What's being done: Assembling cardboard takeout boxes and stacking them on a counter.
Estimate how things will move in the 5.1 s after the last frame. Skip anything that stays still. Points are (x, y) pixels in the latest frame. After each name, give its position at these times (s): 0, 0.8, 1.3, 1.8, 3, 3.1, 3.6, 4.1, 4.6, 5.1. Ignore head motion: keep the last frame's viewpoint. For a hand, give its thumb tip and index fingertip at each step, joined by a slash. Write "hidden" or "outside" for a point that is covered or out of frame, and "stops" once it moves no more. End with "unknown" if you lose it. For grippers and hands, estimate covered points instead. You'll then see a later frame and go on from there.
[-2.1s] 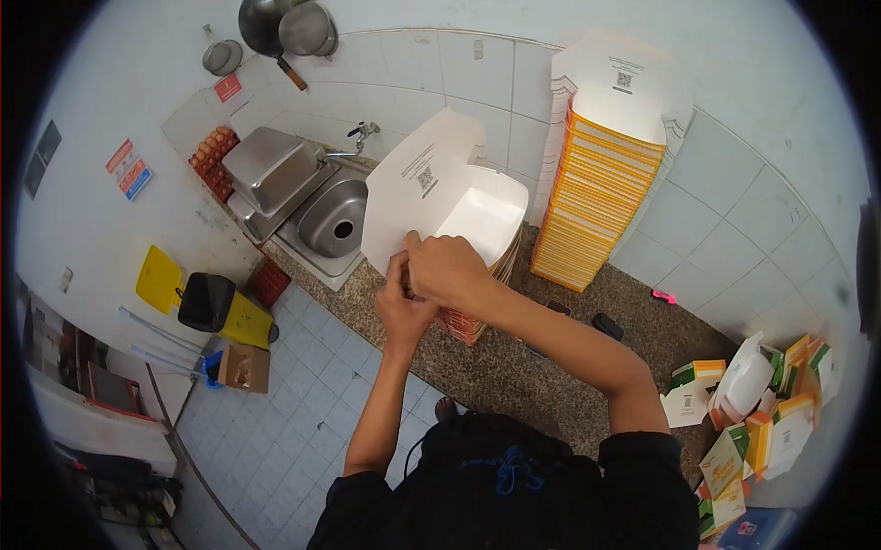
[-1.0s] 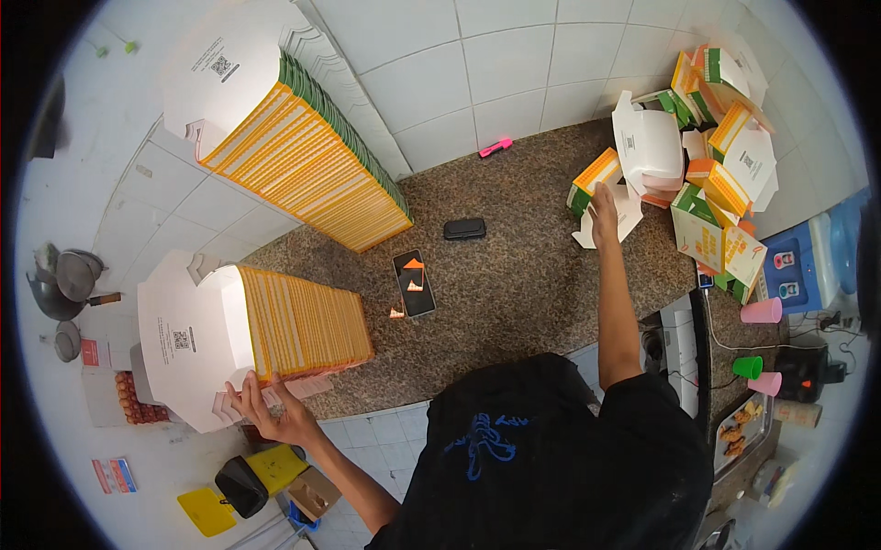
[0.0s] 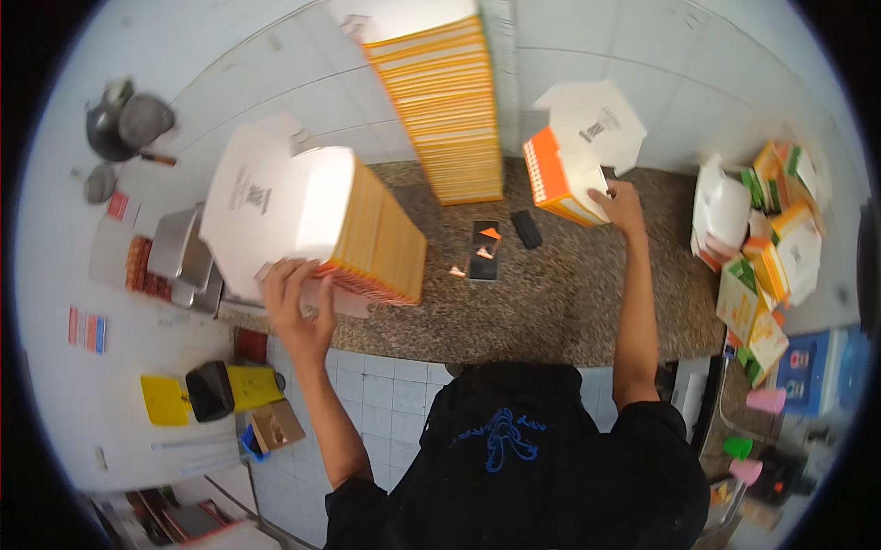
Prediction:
orange and white takeout box: (581, 154) (272, 204) (260, 204) (282, 201) (263, 206) (263, 206) (263, 206) (263, 206) (263, 206) hidden
orange and white takeout box: (721, 209) (721, 209) (721, 209) (721, 209) (720, 202) (719, 201) (595, 201) (556, 161) (375, 166) (292, 193)
left hand: (321, 281)/(310, 268) (325, 270)/(316, 277) (330, 272)/(300, 266) (328, 272)/(287, 268) (318, 262)/(301, 253) (319, 264)/(301, 254) (322, 263)/(300, 253) (324, 288)/(310, 263) (332, 275)/(318, 265) (342, 269)/(326, 273)
right hand: (585, 194)/(590, 189) (328, 149)/(320, 134) (308, 260)/(313, 240) (288, 285)/(297, 267) (683, 216)/(694, 211) (683, 213)/(688, 210) (603, 199)/(609, 185) (598, 133)/(590, 117) (414, 117)/(417, 106) (326, 137)/(327, 125)

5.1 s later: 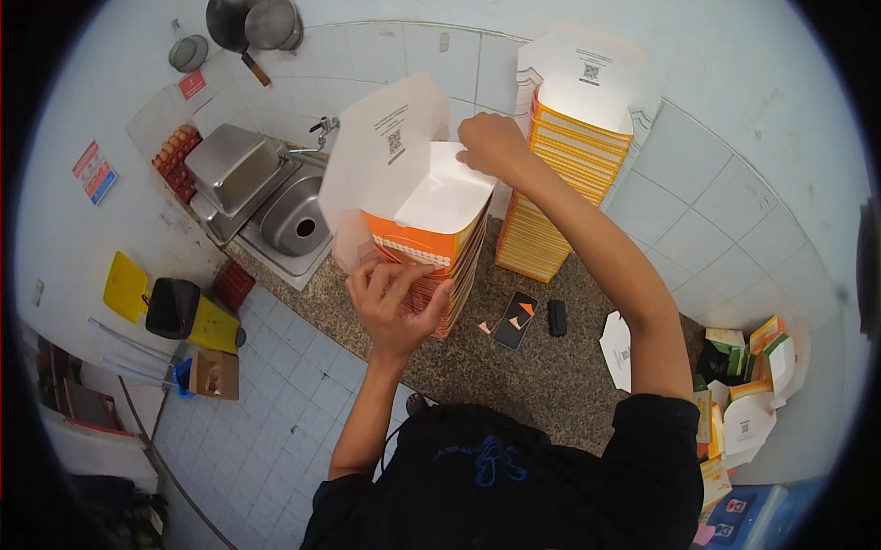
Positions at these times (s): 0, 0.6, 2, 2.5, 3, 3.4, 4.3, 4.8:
orange and white takeout box: (617, 351) (617, 351) (617, 351) (633, 340) (545, 227) (423, 184) (412, 188) (424, 176)
left hand: (438, 280)/(425, 276) (435, 279)/(416, 263) (434, 278)/(423, 247) (427, 274)/(424, 253) (447, 279)/(439, 263) (460, 278)/(441, 268) (455, 261)/(443, 262) (451, 267)/(408, 242)
right hand: (465, 156)/(470, 147) (449, 267)/(461, 253) (614, 293)/(614, 280) (662, 307)/(662, 300) (559, 202)/(554, 184) (470, 158)/(475, 143) (457, 251)/(447, 226) (400, 230)/(411, 213)

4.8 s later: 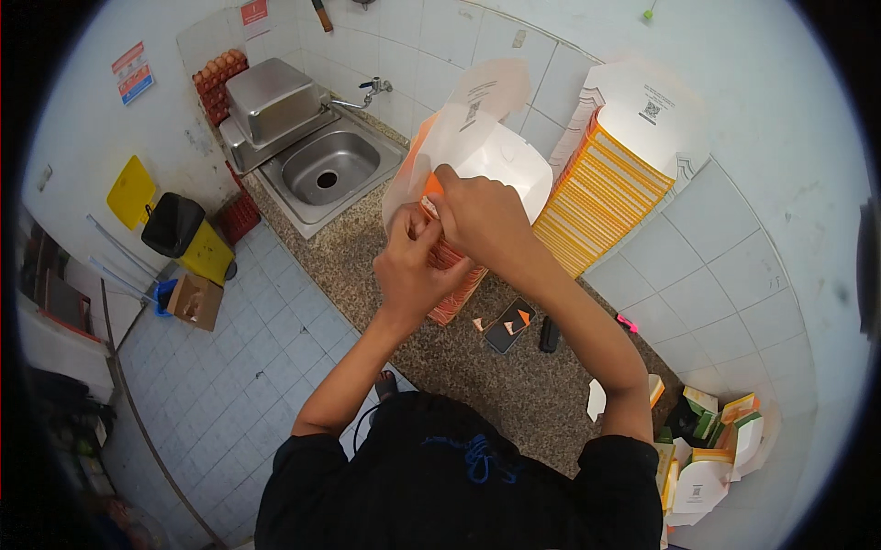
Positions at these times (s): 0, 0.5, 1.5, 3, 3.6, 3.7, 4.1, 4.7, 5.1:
orange and white takeout box: (606, 397) (606, 397) (622, 395) (479, 144) (460, 146) (480, 153) (484, 147) (477, 166) (482, 158)
left hand: (475, 253)/(441, 217) (453, 251)/(422, 211) (461, 257)/(460, 239) (465, 252)/(461, 239) (478, 244)/(463, 245) (479, 246)/(460, 244) (450, 250)/(423, 215) (461, 260)/(439, 229) (453, 250)/(448, 209)
right hand: (437, 203)/(451, 190) (422, 214)/(436, 206) (619, 417)/(619, 415) (511, 142)/(517, 131) (490, 188)/(496, 169) (485, 243)/(488, 225) (440, 214)/(451, 202) (488, 114)/(508, 108) (608, 262)/(608, 254)

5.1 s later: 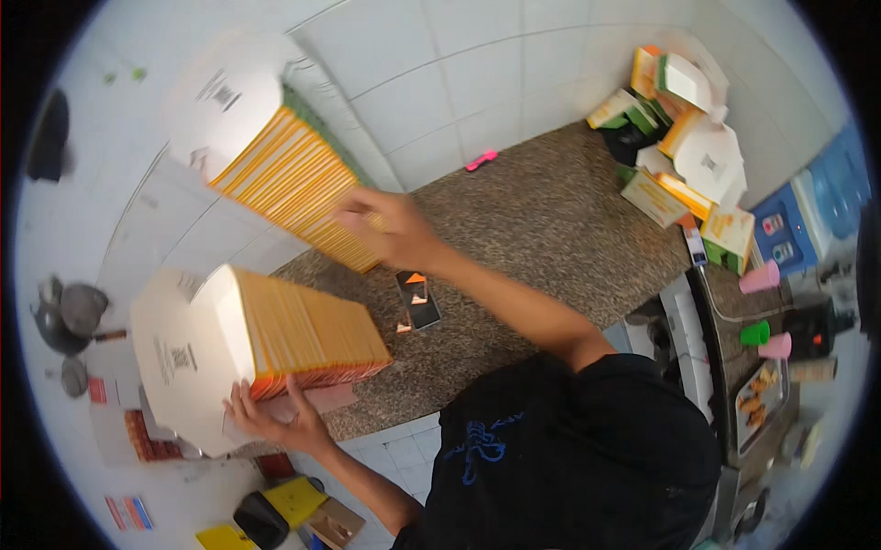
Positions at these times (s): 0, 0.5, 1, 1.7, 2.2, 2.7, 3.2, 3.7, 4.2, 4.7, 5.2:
orange and white takeout box: (666, 197) (662, 193) (520, 221) (408, 196) (187, 346) (176, 391) (186, 359) (201, 353) (192, 350) stops
orange and white takeout box: (705, 154) (705, 154) (705, 154) (705, 154) (705, 154) (705, 154) (705, 154) (705, 154) (705, 154) (661, 221) (539, 254)
left hand: (286, 377)/(243, 382) (280, 382)/(246, 387) (281, 381)/(244, 385) (289, 388)/(259, 384) (287, 380)/(264, 385) (272, 376)/(272, 392) (286, 380)/(260, 388) (285, 378)/(251, 393) (278, 381)/(253, 387) stops
right hand: (346, 223)/(342, 213) (657, 199)/(657, 184) (517, 220)/(509, 210) (428, 156)/(428, 148) (210, 281)/(203, 263) (204, 321)/(198, 294) (241, 401)/(241, 377) (179, 299)/(201, 281) (497, 212)/(491, 214) (618, 233)/(639, 218) (562, 276)/(560, 268)

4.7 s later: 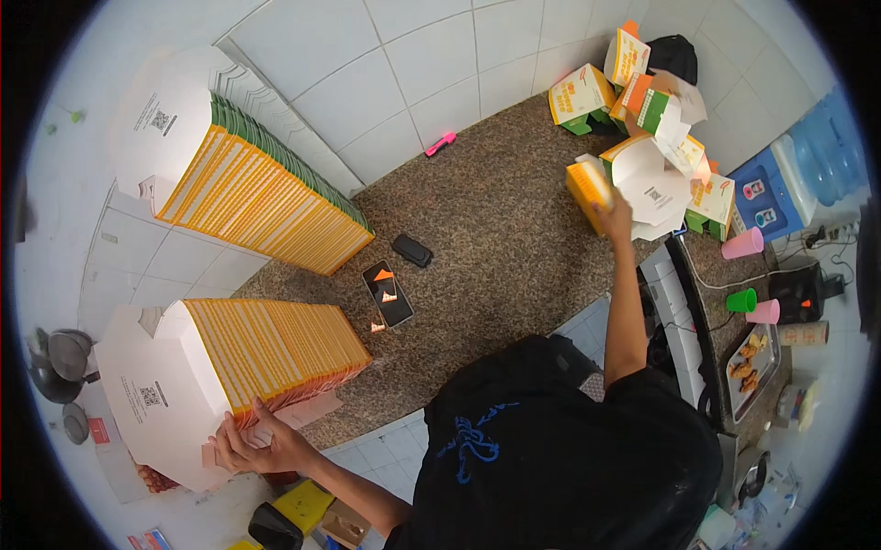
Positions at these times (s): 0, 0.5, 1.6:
orange and white takeout box: (629, 190) (501, 240) (141, 474)
right hand: (584, 205)/(606, 187) (529, 256)/(526, 248) (171, 296)/(163, 293)

